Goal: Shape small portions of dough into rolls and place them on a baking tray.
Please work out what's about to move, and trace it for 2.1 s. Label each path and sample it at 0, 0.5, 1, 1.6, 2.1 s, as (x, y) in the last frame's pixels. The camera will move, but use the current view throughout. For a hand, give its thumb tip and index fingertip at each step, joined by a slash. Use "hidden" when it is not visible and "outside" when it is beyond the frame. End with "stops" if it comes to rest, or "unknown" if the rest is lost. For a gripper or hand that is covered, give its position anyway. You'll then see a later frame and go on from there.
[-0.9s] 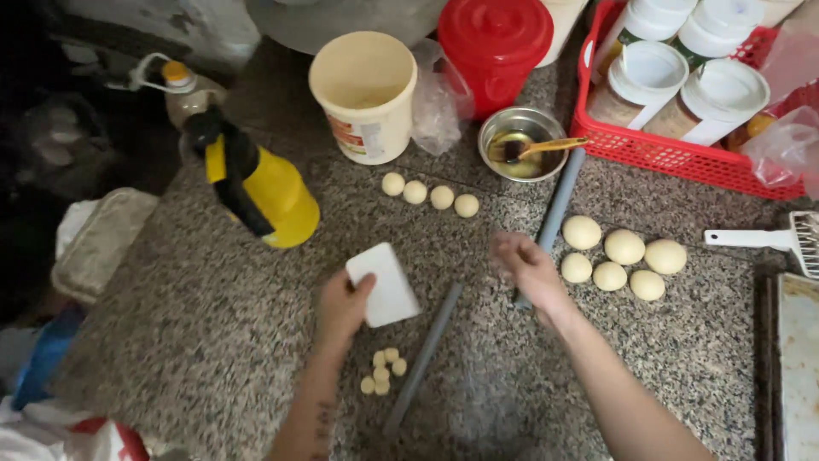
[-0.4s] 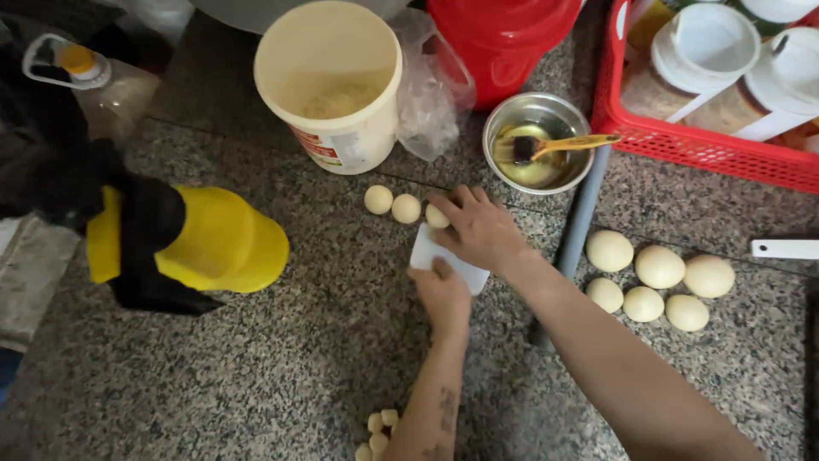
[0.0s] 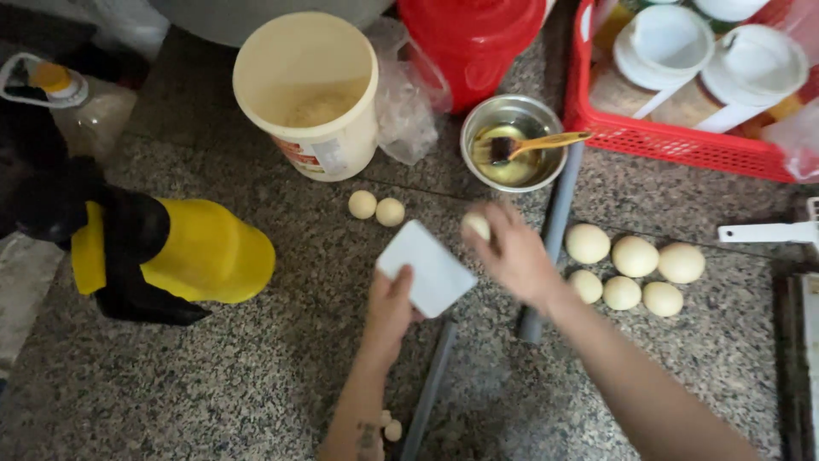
white plastic dough scraper: (426, 268) (361, 279) (382, 247) (365, 291) (316, 403)
small dough ball: (362, 204) (362, 204) (372, 193) (437, 224) (491, 311)
small dough ball: (476, 227) (484, 363) (489, 360) stops
left hand: (408, 264)/(404, 265) (343, 287)/(337, 272) (372, 243)/(365, 238) (345, 298)/(348, 286) (294, 408)/(300, 398)
right hand: (464, 235)/(468, 217) (482, 407)/(504, 360) (378, 220)/(376, 180) (426, 238)/(432, 209) (494, 326)/(515, 303)

